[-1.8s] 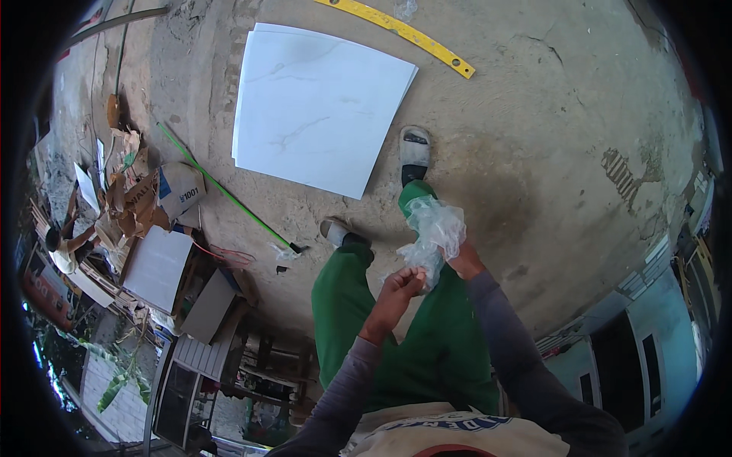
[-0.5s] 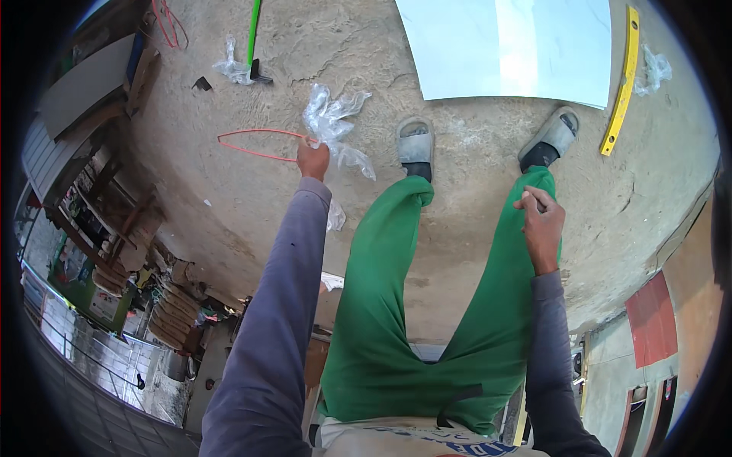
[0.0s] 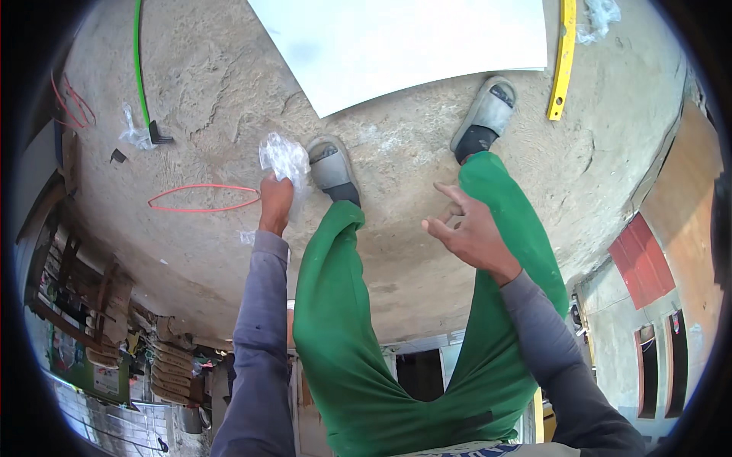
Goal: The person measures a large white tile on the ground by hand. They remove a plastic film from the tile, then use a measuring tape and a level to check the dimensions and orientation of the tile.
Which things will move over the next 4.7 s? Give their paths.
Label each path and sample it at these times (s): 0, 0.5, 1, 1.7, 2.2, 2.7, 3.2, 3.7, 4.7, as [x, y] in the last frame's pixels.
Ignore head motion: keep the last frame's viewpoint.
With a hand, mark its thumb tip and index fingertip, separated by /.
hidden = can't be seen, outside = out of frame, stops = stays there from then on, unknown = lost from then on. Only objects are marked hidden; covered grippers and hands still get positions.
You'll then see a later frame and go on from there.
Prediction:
crumpled clear plastic film: [284, 159] [468, 113] [466, 83] outside stops
large white marble-pattern tile: [395, 40] [395, 40] [395, 40] [395, 40] outside outside outside outside outside
yellow spirit level: [565, 51] [565, 51] [565, 51] [555, 23] [562, 27] stops
left hand: [290, 177]/[294, 167] [491, 146]/[477, 138] [522, 109]/[505, 97] [494, 10]/outside outside/[231, 0] outside outside outside outside
right hand: [429, 224]/[437, 191] [511, 146]/[512, 132] [515, 96]/[509, 84] [552, 76]/[566, 79] [537, 52]/[538, 60] [536, 57]/[532, 64] [538, 63]/[532, 69] [537, 60]/[529, 70] [529, 62]/[526, 60]

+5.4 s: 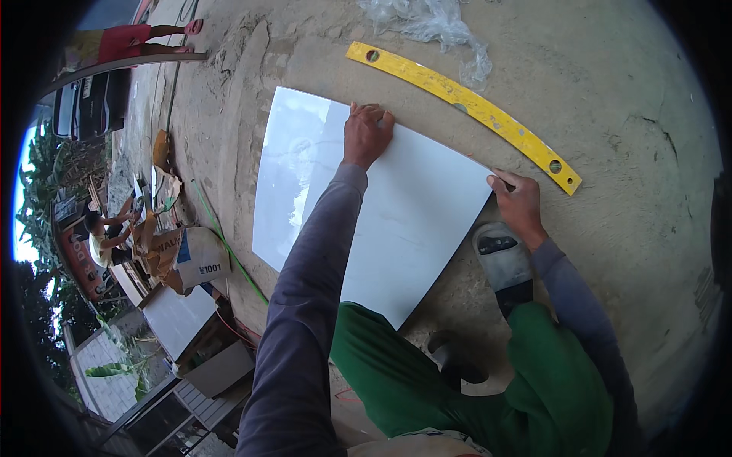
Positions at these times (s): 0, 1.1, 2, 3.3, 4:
large white marble-pattern tile: [368, 203] [358, 195] [347, 197] stops
left hand: [389, 112]/[385, 116] [301, 251]/[305, 257] [346, 229]/[393, 216] [325, 259]/[334, 251] [357, 218]/[367, 207]
right hand: [493, 178]/[495, 170] [500, 176]/[504, 168] [364, 249]/[381, 234] [197, 400]/[180, 372] [365, 366]/[355, 318]

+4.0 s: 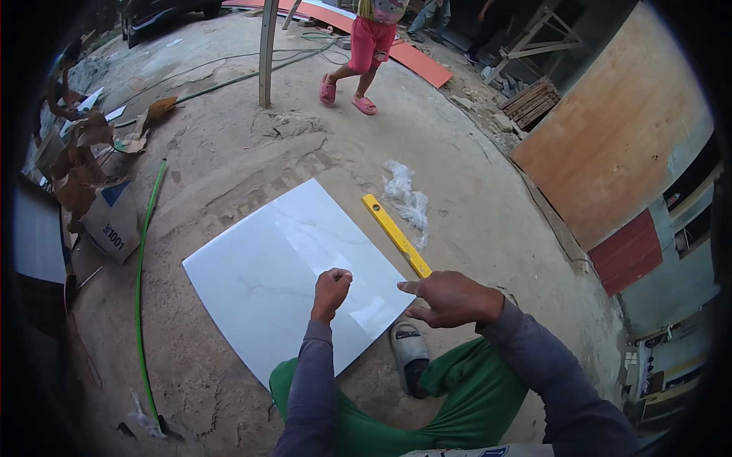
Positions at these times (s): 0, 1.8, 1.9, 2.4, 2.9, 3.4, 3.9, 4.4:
left hand: [350, 276]/[350, 276] [353, 280]/[354, 281] [356, 278]/[356, 279] [354, 276]/[354, 272] [365, 280]/[360, 281] [343, 283]/[342, 280] [307, 280]/[307, 280] [290, 292]/[288, 294]
right hand: [413, 314]/[406, 288] [584, 357]/[596, 354] [578, 318]/[600, 313] [596, 375]/[602, 375] [557, 374]/[562, 367] [468, 292]/[467, 278] [428, 267]/[422, 247] [362, 93]/[374, 101]

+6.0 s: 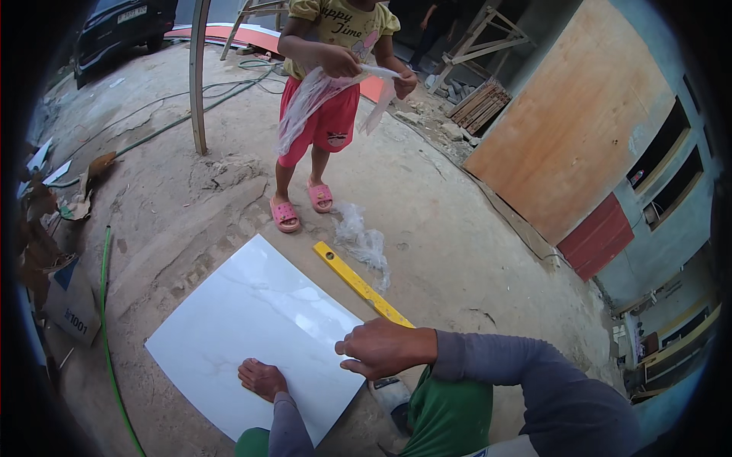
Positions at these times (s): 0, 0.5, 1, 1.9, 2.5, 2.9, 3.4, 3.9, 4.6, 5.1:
green measuring tape strip: [105, 340] [105, 340] [105, 340] [105, 340] [105, 340] [105, 340] [115, 389] [149, 395] [191, 421] [195, 431]
left hand: [254, 361]/[253, 363] [254, 360]/[252, 362] [255, 359]/[252, 360] [257, 356]/[255, 357] [235, 341]/[238, 343] [154, 443]/[152, 444] outside outside [195, 436]/[194, 436] [197, 433]/[199, 439]
right hand: [348, 365]/[353, 354] [361, 361]/[370, 351] [359, 362]/[361, 349] [371, 389]/[372, 376] [386, 353]/[390, 349] [389, 372]/[391, 369] [397, 379]/[401, 379] [371, 376]/[373, 373] [376, 345]/[377, 345] [144, 311]/[119, 268]

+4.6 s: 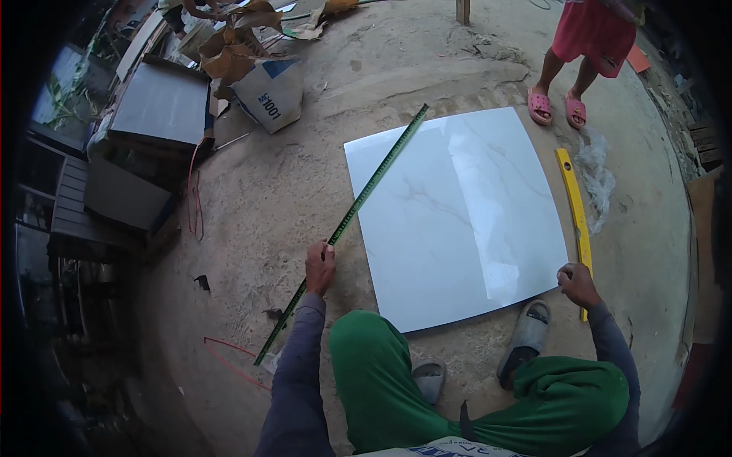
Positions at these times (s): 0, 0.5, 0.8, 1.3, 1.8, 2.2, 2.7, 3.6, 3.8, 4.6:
yellow spirit level: [580, 226] [580, 226] [580, 226] [580, 226] [574, 180] [574, 119] [595, 129] [576, 227] [581, 241] [572, 243]
green measuring tape strip: [341, 228] [340, 238] [363, 253] [430, 276] [413, 295] stops
left hand: [329, 247]/[327, 246] [335, 243]/[331, 250] [324, 276]/[318, 285] [361, 276]/[357, 279] [458, 236]/[453, 246] [471, 244]/[458, 254] [487, 244]/[472, 252] [474, 239]/[470, 242] [488, 236]/[482, 238] [376, 237]/[372, 235]
right hand: [560, 272]/[559, 273] [397, 72]/[383, 30] [515, 195]/[512, 184] [554, 249]/[556, 244] [586, 249]/[600, 236] [587, 146]/[593, 130] [605, 156]/[613, 140] [582, 286]/[597, 273] [577, 264]/[585, 257] [517, 287]/[516, 291]

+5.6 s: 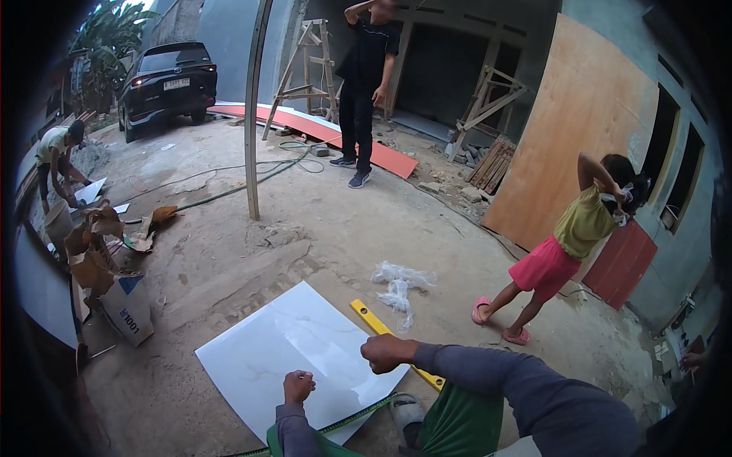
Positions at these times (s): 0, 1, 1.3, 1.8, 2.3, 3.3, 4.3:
green measuring tape strip: [337, 425] [293, 456] outside [332, 450] [332, 451] outside outside
left hand: [310, 373]/[312, 378] outside outside outside outside outside outside
right hand: [375, 361]/[376, 360] [395, 383]/[401, 387] [405, 371]/[407, 376] [406, 368]/[407, 371] [403, 364]/[406, 363] [407, 356]/[413, 353] [409, 358]/[414, 355]

